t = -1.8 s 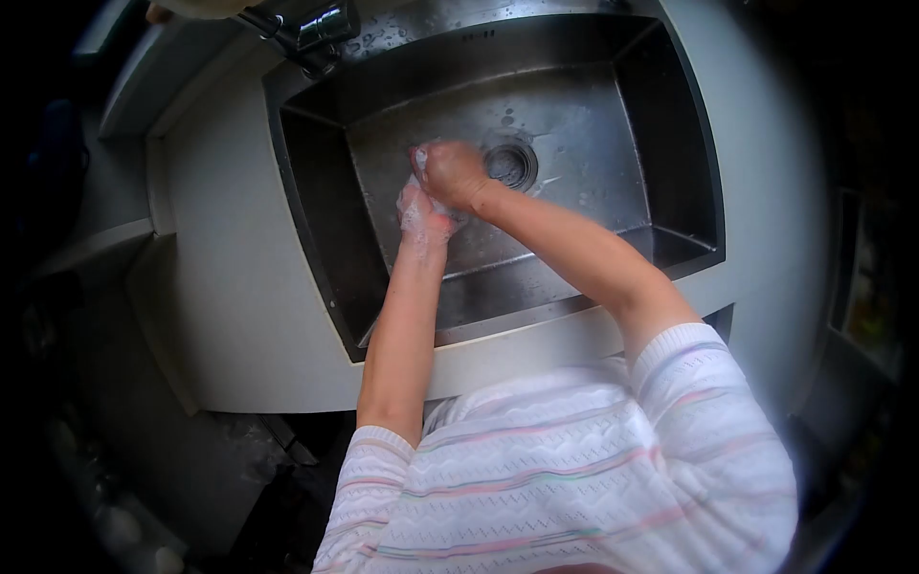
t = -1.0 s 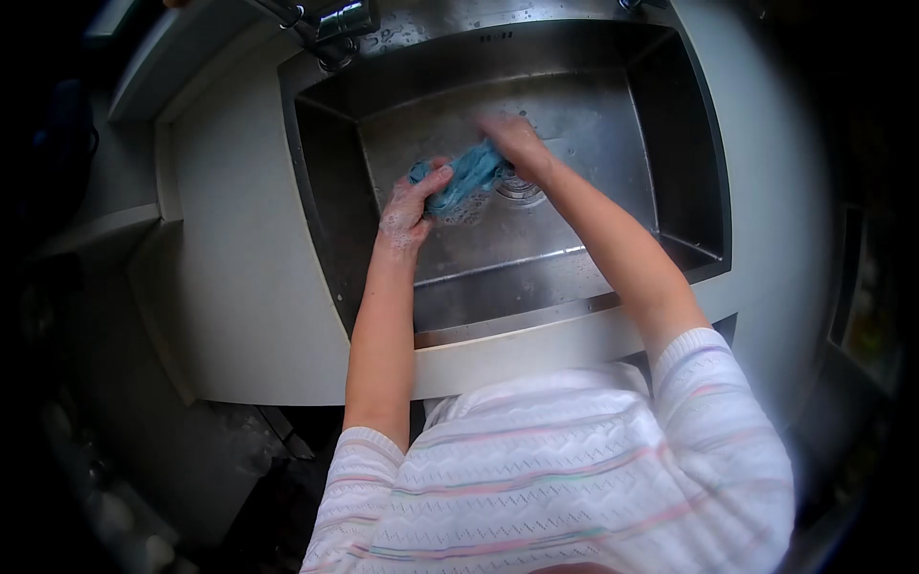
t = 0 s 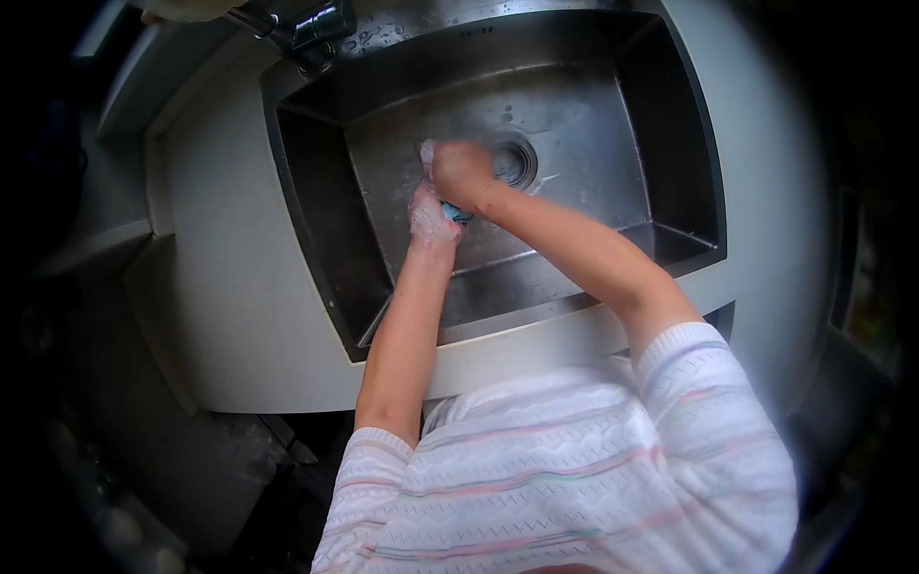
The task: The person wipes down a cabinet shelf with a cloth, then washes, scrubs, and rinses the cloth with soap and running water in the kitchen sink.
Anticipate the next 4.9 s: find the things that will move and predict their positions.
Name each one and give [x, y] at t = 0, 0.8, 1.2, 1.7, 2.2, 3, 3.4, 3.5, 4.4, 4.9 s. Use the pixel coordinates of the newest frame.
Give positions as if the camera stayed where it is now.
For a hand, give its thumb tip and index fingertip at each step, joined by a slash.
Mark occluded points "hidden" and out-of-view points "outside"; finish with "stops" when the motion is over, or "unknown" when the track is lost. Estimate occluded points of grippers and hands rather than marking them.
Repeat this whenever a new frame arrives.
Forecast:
blue cloth: [452, 210] [439, 182] [422, 182] [450, 202] [465, 178] [456, 188] [451, 194] [447, 174] [446, 119] [438, 175]
left hand: [427, 172]/[445, 157] [381, 146]/[394, 151] [414, 154]/[426, 167] [426, 165]/[441, 159] [440, 177]/[439, 177] [420, 167]/[432, 169] [427, 158]/[433, 158] [429, 160]/[426, 152] [435, 127]/[432, 97] [415, 153]/[423, 143]
right hand: [428, 175]/[429, 172] [456, 175]/[459, 181] [398, 210]/[407, 195] [434, 168]/[439, 163] [469, 128]/[468, 134] [415, 178]/[420, 177] [428, 146]/[441, 152] [438, 118]/[450, 125] [418, 60]/[422, 63] [435, 150]/[437, 144]

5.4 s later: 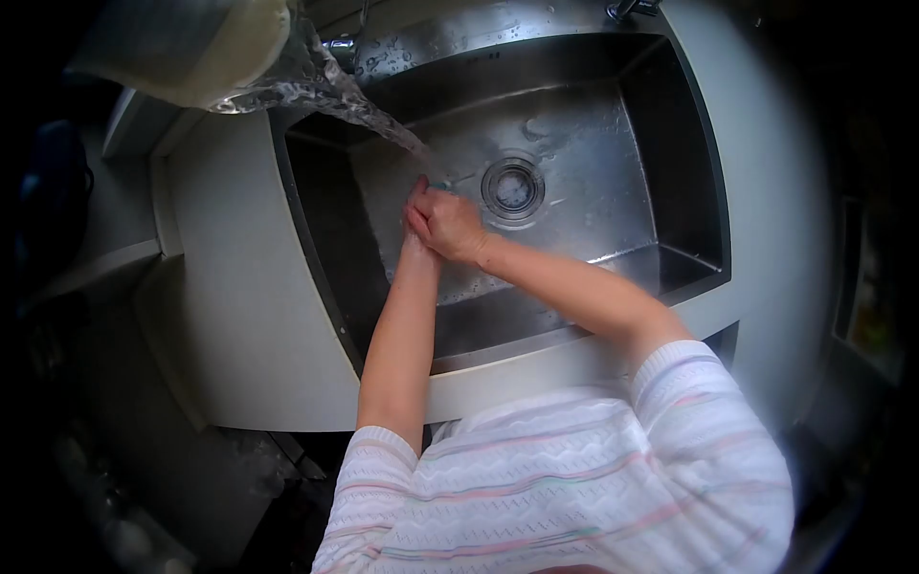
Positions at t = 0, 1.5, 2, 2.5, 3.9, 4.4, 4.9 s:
blue cloth: [442, 188] [438, 193] [420, 194] [451, 228] [488, 215] [461, 180] [448, 210]
left hand: [417, 184]/[434, 176] [421, 160]/[424, 154] [407, 178]/[425, 182] [425, 185]/[438, 185] [422, 184]/[443, 182] [455, 210]/[444, 207] [435, 193]/[450, 177]
right hand: [411, 208]/[423, 200] [449, 201]/[428, 184] [425, 206]/[424, 195] [435, 191]/[440, 190] [421, 195]/[430, 196] [475, 157]/[472, 154] [411, 235]/[420, 220]

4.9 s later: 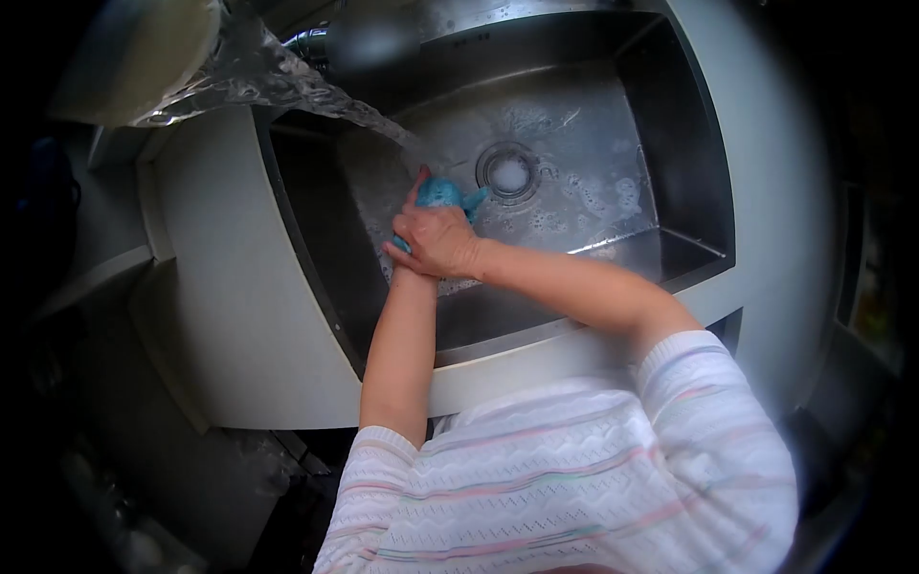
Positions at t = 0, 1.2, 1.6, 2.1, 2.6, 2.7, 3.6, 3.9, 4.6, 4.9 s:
blue cloth: [439, 198] [431, 180] [418, 175] [413, 181] [414, 194] [442, 218] [424, 171] [418, 168] [417, 151] [436, 151]
left hand: [425, 181]/[440, 164] [415, 161]/[427, 160] [387, 190]/[386, 173] [417, 179]/[436, 166] [396, 185]/[423, 173] [405, 181]/[427, 169] [370, 170]/[400, 170] [374, 172]/[401, 169] [379, 150]/[372, 144] [359, 61]/[367, 40]
right hand: [401, 226]/[410, 210] [447, 143]/[442, 124] [459, 164]/[455, 146] [421, 190]/[423, 171] [401, 226]/[400, 206] [413, 188]/[418, 177] [431, 152]/[441, 135] [447, 171]/[434, 150] [430, 141]/[425, 120] [443, 152]/[429, 135]

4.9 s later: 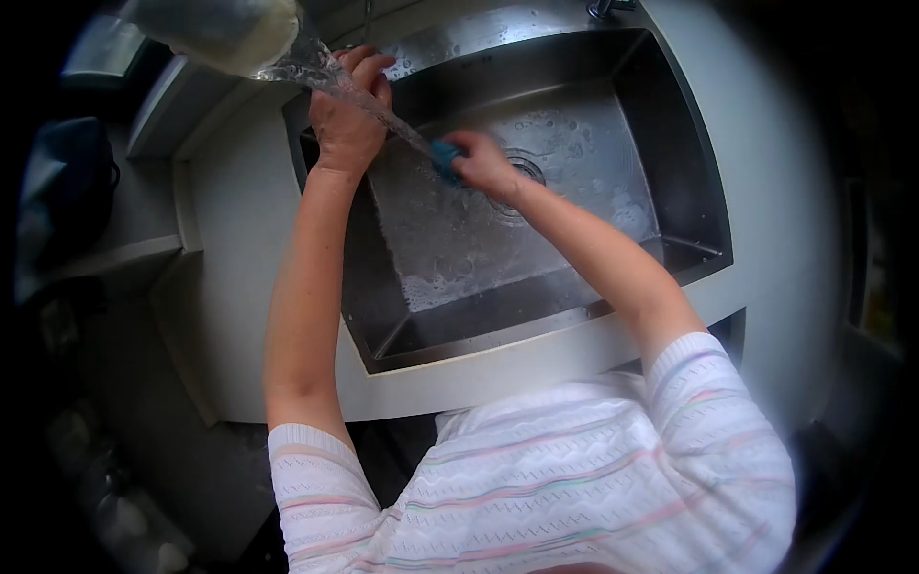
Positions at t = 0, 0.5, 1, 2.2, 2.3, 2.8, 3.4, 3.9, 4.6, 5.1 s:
blue cloth: [447, 161] [448, 162] [427, 222] [463, 203] [465, 203] [487, 205] [487, 204] [506, 220] [447, 245] [445, 222]
left hand: [380, 77]/[387, 61] [364, 45]/[363, 19] [413, 200]/[448, 197] [480, 203]/[491, 200] [492, 207]/[491, 213] [482, 197]/[508, 208] [505, 211]/[489, 208] [499, 218]/[519, 242] [480, 255]/[457, 263] [471, 233]/[462, 227]
right hand: [453, 161]/[441, 147] [465, 154]/[444, 141] [447, 267]/[425, 266] [424, 150]/[425, 156] [427, 159]/[431, 159] [469, 128]/[449, 134] [471, 145]/[469, 158] [485, 129]/[434, 147] [386, 180]/[398, 197] [405, 173]/[409, 189]

